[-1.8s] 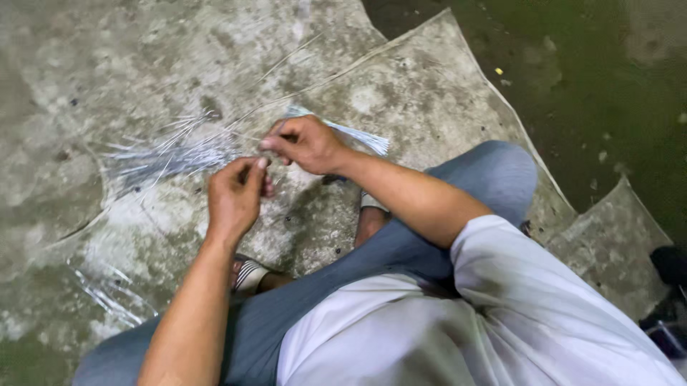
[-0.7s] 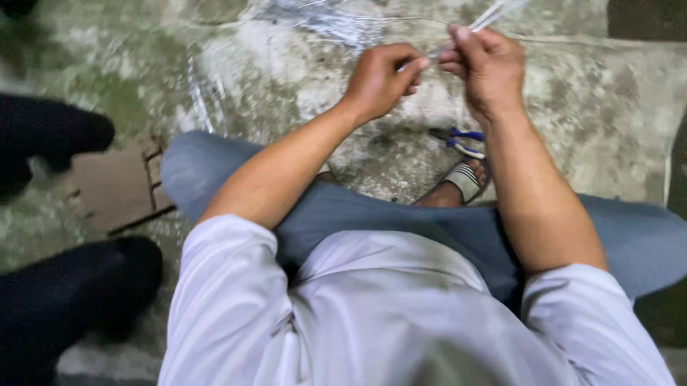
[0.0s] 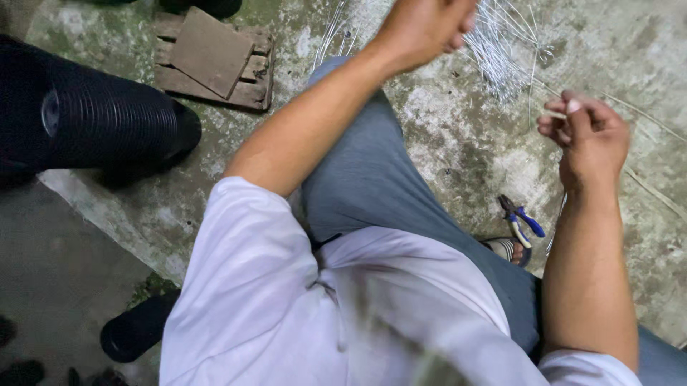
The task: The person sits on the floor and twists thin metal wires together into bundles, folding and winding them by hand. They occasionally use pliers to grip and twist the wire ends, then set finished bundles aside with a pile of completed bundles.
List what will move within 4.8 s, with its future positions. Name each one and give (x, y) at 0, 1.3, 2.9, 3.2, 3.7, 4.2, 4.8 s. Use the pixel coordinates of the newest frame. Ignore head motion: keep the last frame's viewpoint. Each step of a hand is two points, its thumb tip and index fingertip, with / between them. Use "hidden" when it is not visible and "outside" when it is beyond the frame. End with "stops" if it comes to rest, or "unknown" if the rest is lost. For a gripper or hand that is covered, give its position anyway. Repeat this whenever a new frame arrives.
thin silver wire bundle: hidden hidden hidden hidden (540, 75) (593, 62) (677, 92)
left hand: outside/(472, 15) outside (558, 102)/(587, 83) (548, 112)/(583, 94) (549, 98)/(576, 75) unknown
right hand: (574, 102)/(566, 95) (511, 193)/(516, 192) (530, 63)/(536, 61) (545, 60)/(546, 58) (546, 64)/(548, 64) (610, 94)/(609, 92) (678, 126)/(680, 122)

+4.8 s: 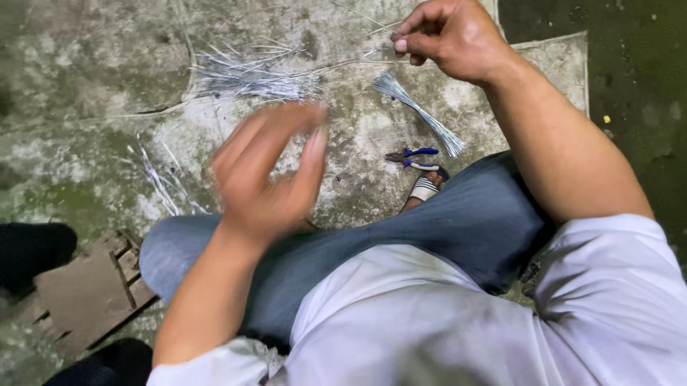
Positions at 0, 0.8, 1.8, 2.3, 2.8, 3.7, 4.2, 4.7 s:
thin silver wire bundle: (376, 27) (319, 34) (321, 87) (350, 82) (325, 93) (308, 98) (307, 66) (367, 44)
left hand: (316, 137)/(312, 117) (281, 54)/(286, 39) (312, 62)/(324, 49) (343, 84)/(359, 80) (323, 76)/(335, 73) (299, 69)/(306, 74) (310, 76)/(323, 65) (337, 105)/(347, 98)
right hand: (400, 43)/(398, 39) (363, 76)/(363, 78) (327, 102)/(324, 104) (355, 49)/(353, 55) (354, 58)/(352, 60) (322, 151)/(325, 130) (329, 154)/(330, 130) outside

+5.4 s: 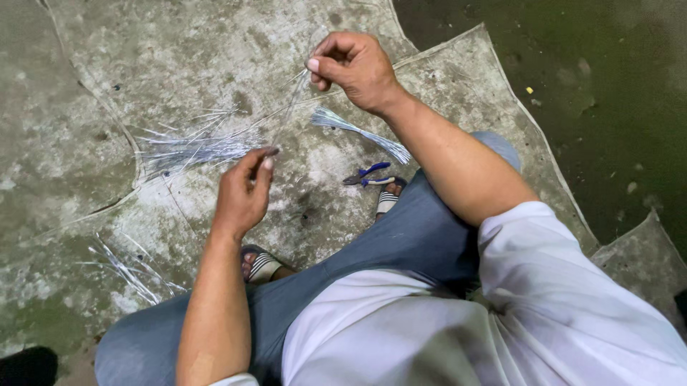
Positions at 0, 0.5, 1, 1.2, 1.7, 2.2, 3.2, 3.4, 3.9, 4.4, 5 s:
thin silver wire bundle: (294, 102) (282, 140) (265, 167) (264, 163) (264, 154) (272, 159) (266, 161) (267, 162) (296, 175) (270, 158) (273, 160)
left hand: (271, 162)/(277, 151) (280, 144)/(289, 144) (282, 144)/(277, 137) (280, 145)/(276, 136) (272, 147)/(269, 139) (281, 153)/(281, 148) (275, 154)/(271, 146) (276, 156)/(272, 148) (303, 178)/(302, 172) (273, 157)/(271, 151) (275, 159)/(271, 150)
right hand: (311, 64)/(313, 68) (290, 129)/(291, 129) (292, 127)/(295, 129) (293, 128)/(297, 131) (302, 121)/(294, 110) (299, 133)/(300, 125) (290, 162)/(287, 157) (288, 161)/(289, 155) (312, 158)/(312, 154) (293, 155)/(292, 155) (295, 155)/(295, 156)

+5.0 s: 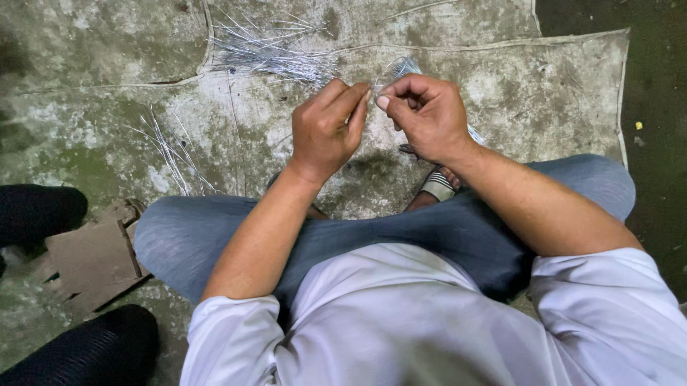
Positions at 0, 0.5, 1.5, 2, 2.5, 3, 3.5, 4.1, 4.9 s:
thin silver wire bundle: (362, 96) (368, 107) (355, 100) (357, 100) (372, 129) (369, 120) (366, 120) (364, 118) (369, 127)
left hand: (367, 96)/(368, 85) (375, 114)/(378, 106) (362, 101)/(366, 90) (364, 98)/(365, 89) (378, 130)/(380, 124) (376, 122)/(373, 116) (373, 125)/(371, 119) (370, 122)/(368, 115) (380, 135)/(374, 130)
right hand: (383, 100)/(382, 101) (394, 100)/(400, 94) (382, 99)/(381, 104) (374, 103)/(383, 100) (388, 121)/(388, 120) (391, 115)/(392, 119) (390, 112)/(389, 115) (385, 121)/(387, 109) (398, 136)/(396, 132)

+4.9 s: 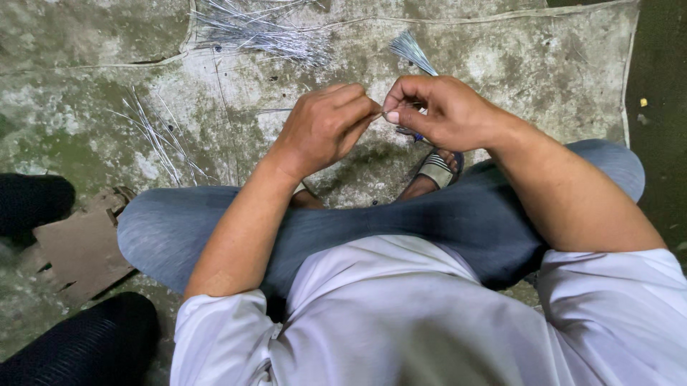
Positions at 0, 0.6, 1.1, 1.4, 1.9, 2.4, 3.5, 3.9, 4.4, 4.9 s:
blue and white handled pliers: (410, 132) (410, 132) (410, 132) (410, 132) (413, 118) (397, 106) (253, 88) (258, 89) (256, 96) (286, 103)
thin silver wire bundle: (363, 110) (379, 92) (376, 67) (372, 56) (386, 34) (359, 12) (351, 8) (347, 11) stops
left hand: (375, 119)/(369, 114) (367, 95)/(367, 85) (387, 103)/(387, 88) (376, 96)/(375, 87) (370, 88)/(369, 73) (341, 73)/(339, 52) (320, 70)/(319, 59) (327, 70)/(322, 63) (326, 69)/(325, 61) (329, 70)/(329, 68)
right hand: (394, 120)/(392, 115) (400, 101)/(398, 97) (390, 87)/(382, 84) (410, 74)/(410, 70) (428, 143)/(431, 121) (413, 125)/(424, 110) (370, 104)/(382, 98) (372, 105)/(382, 99) (372, 107)/(382, 103) (372, 108)/(376, 94)

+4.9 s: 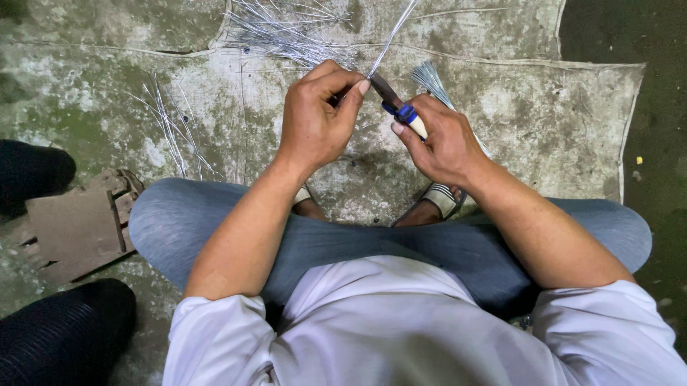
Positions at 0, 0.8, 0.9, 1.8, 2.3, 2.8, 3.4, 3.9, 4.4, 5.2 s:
blue and white handled pliers: (400, 109) (409, 111) (411, 106) (403, 110) (410, 108) (409, 106) (433, 89) (414, 106) (406, 112) (408, 108)
thin silver wire bundle: (391, 39) (404, 40) (405, 38) (402, 44) (413, 44) (412, 43) (408, 43) (416, 42) (413, 59) (410, 53)
left hand: (364, 86)/(362, 85) (369, 84)/(382, 91) (373, 83)/(379, 83) (372, 90)/(366, 72) (369, 83)/(366, 64) (369, 89)/(366, 67) (370, 85)/(366, 71) (367, 85)/(364, 66) (363, 97)/(371, 62) (363, 97)/(370, 65)
right hand: (396, 128)/(402, 115) (401, 124)/(407, 110) (405, 122)/(410, 109) (398, 131)/(401, 119) (404, 131)/(408, 118) (406, 119)/(414, 109) (414, 108)/(422, 101) (405, 125)/(408, 123) (398, 139)/(393, 130) (404, 132)/(415, 125)

